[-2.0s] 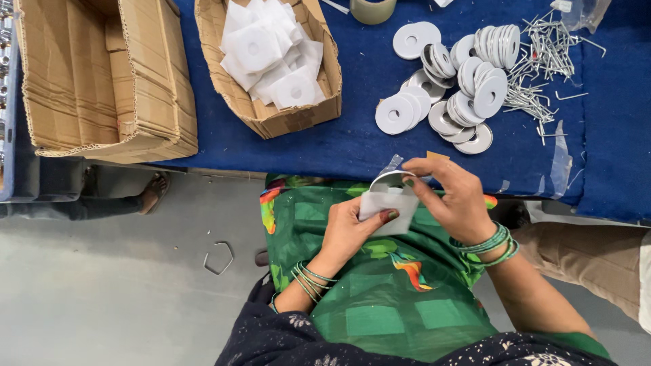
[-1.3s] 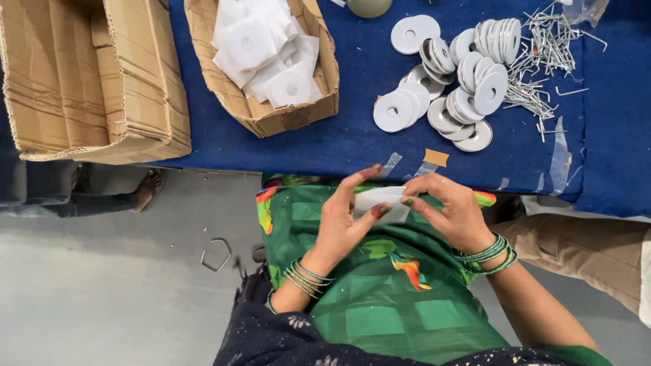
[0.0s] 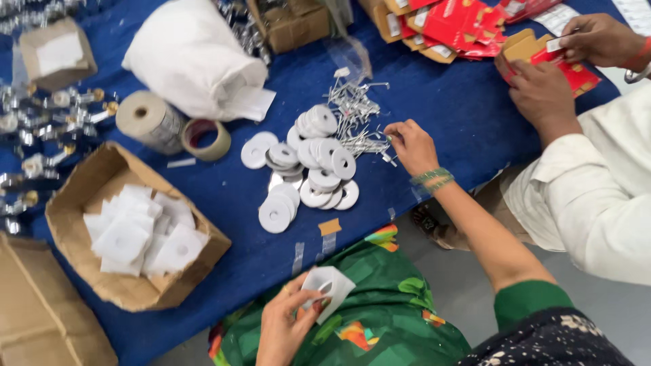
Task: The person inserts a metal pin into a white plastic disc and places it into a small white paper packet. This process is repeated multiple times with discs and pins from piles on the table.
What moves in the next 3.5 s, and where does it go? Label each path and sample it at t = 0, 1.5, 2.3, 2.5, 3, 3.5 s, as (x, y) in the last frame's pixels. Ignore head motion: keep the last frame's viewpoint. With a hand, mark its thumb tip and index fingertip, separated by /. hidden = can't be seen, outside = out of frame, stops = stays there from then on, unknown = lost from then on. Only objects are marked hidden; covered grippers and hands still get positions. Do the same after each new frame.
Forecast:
white paper packet: (328, 290) (252, 314) (273, 303) (279, 307) (287, 326) (277, 326)
left hand: (320, 303)/(321, 291) (297, 309)/(290, 298) (307, 305)/(289, 290) (310, 313)/(302, 308) (315, 329)/(310, 321) (311, 324)/(301, 312)
right hand: (392, 137)/(386, 131) (324, 248)/(306, 237) (325, 287)/(324, 282) (327, 299)/(325, 290) (340, 307)/(327, 297) (332, 305)/(320, 297)

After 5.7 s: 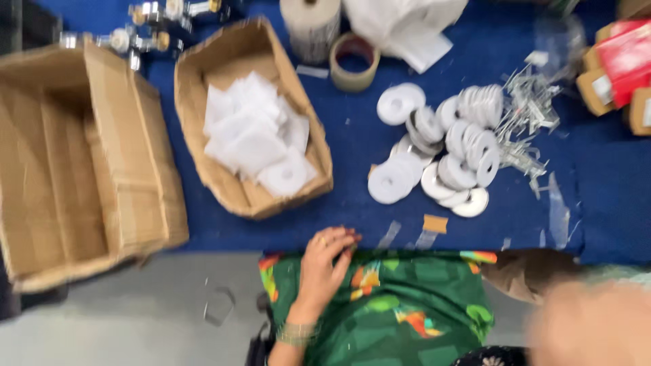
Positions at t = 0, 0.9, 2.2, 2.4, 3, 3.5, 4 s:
white paper packet: hidden (390, 186) (374, 290) (362, 277) (338, 249) (383, 284) (413, 344)
left hand: (349, 250)/(352, 239) (353, 210)/(357, 201) (343, 261)/(344, 253) (342, 246)/(345, 239) (339, 231)/(329, 201) (372, 295)/(391, 262) (413, 346)/(415, 337)
right hand: outside/(549, 352) (388, 211)/(375, 194) (422, 306)/(413, 295) (389, 305)/(385, 285) (374, 260)/(363, 240) (408, 284)/(398, 255) (470, 243)/(495, 213)

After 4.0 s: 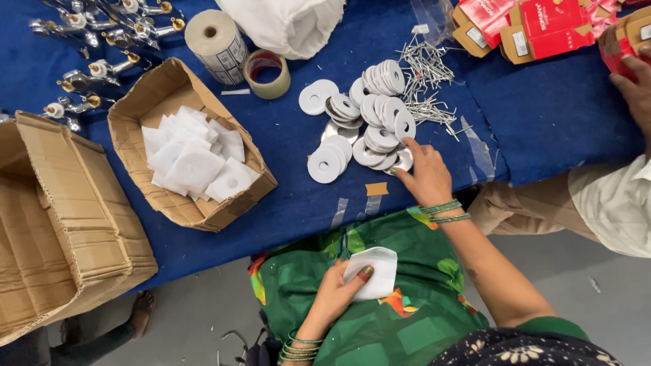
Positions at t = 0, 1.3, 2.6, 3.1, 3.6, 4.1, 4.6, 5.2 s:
white paper packet: (371, 272) (361, 276) (358, 253) (353, 233) (365, 239) (369, 237) (371, 238) (364, 229)
white and chrome disc: (401, 160) (428, 157) hidden hidden hidden hidden hidden hidden
left hand: (369, 272)/(375, 268) (356, 279)/(360, 275) (334, 236)/(351, 230) (350, 257)/(347, 239) (363, 252)/(359, 247) (369, 253)/(361, 244) (372, 257)/(365, 249) (375, 248)/(365, 239)
right hand: (398, 174)/(408, 142) (442, 154)/(441, 143) (367, 238)/(363, 225) (372, 245)/(369, 237) (439, 123)/(452, 97) (456, 103)/(453, 97) (467, 98)/(466, 85) (399, 229)/(375, 223)

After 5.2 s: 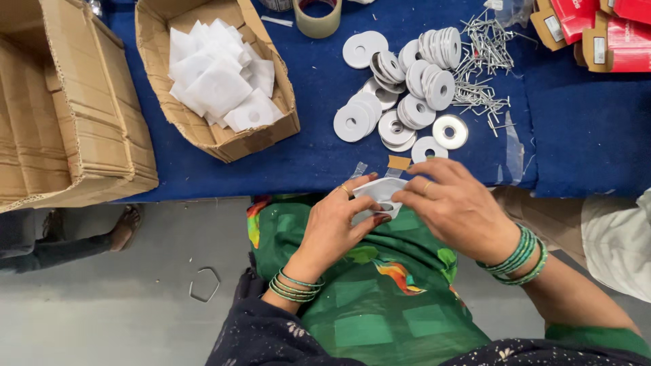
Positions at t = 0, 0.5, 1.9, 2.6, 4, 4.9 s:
white paper packet: (379, 197) (367, 198) (347, 248) (342, 255) (198, 67) (198, 67)
left hand: (384, 220)/(377, 209) (365, 220)/(363, 207) (344, 248)/(337, 245) (340, 261)/(340, 250) (242, 109)/(237, 92) (312, 112)/(308, 112)
right hand: (417, 207)/(394, 194) (416, 208)/(419, 202) (368, 247)/(368, 224) (367, 257)/(363, 243) (408, 154)/(403, 145) outside

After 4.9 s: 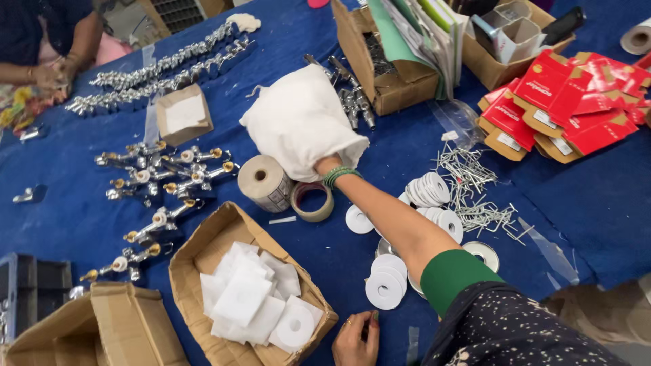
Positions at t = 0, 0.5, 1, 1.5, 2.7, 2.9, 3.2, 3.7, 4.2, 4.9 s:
white paper packet: hidden (369, 187) (412, 199) (474, 313) outside outside outside outside outside outside
white and chrome disc: (487, 300) (487, 300) (487, 300) (487, 300) (487, 300) (487, 300) (483, 300) (482, 295) (485, 306) (515, 340)
left hand: (376, 314)/(371, 315) (382, 334)/(377, 336) (398, 356)/(392, 355) outside/(416, 331) outside outside outside outside outside outside
right hand: (307, 158)/(305, 148) (370, 192)/(367, 172) (424, 199)/(425, 189) (499, 309)/(481, 301) outside outside/(522, 359) (519, 362)/(520, 338) (530, 351)/(520, 334) (534, 328)/(524, 300) outside

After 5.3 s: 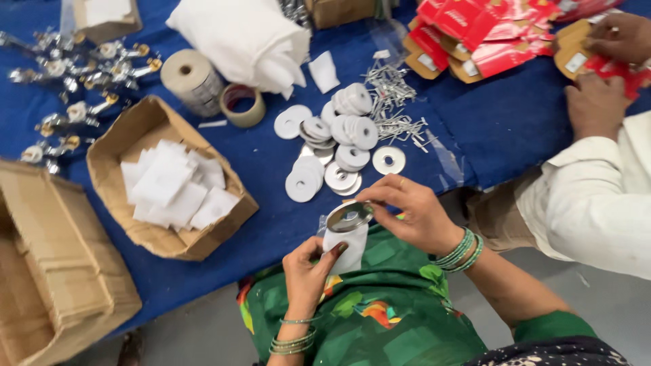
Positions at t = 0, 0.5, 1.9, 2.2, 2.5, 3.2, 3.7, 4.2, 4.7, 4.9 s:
white paper packet: (345, 244) (339, 241) (339, 242) (356, 246) (361, 249) (360, 249) (356, 249) (349, 244) (345, 243) (339, 246)
bent metal pin: hidden hidden hidden hidden (424, 135) (422, 143) (404, 165) (371, 205) (349, 237) hidden
left hand: (341, 245)/(334, 251) (335, 242)/(334, 243) (346, 251)/(325, 224) (353, 256)/(346, 249) (362, 262)/(352, 255) (365, 262)/(353, 256) (360, 262)/(351, 253) (356, 258)/(347, 251) stops
right hand: (374, 209)/(360, 197) (366, 212)/(354, 201) (362, 245)/(360, 236) (371, 233)/(363, 226) (431, 140)/(424, 132) (431, 153)/(426, 142) (415, 174)/(405, 160) (392, 211)/(379, 192) (369, 232)/(344, 221) (365, 240)/(342, 226)

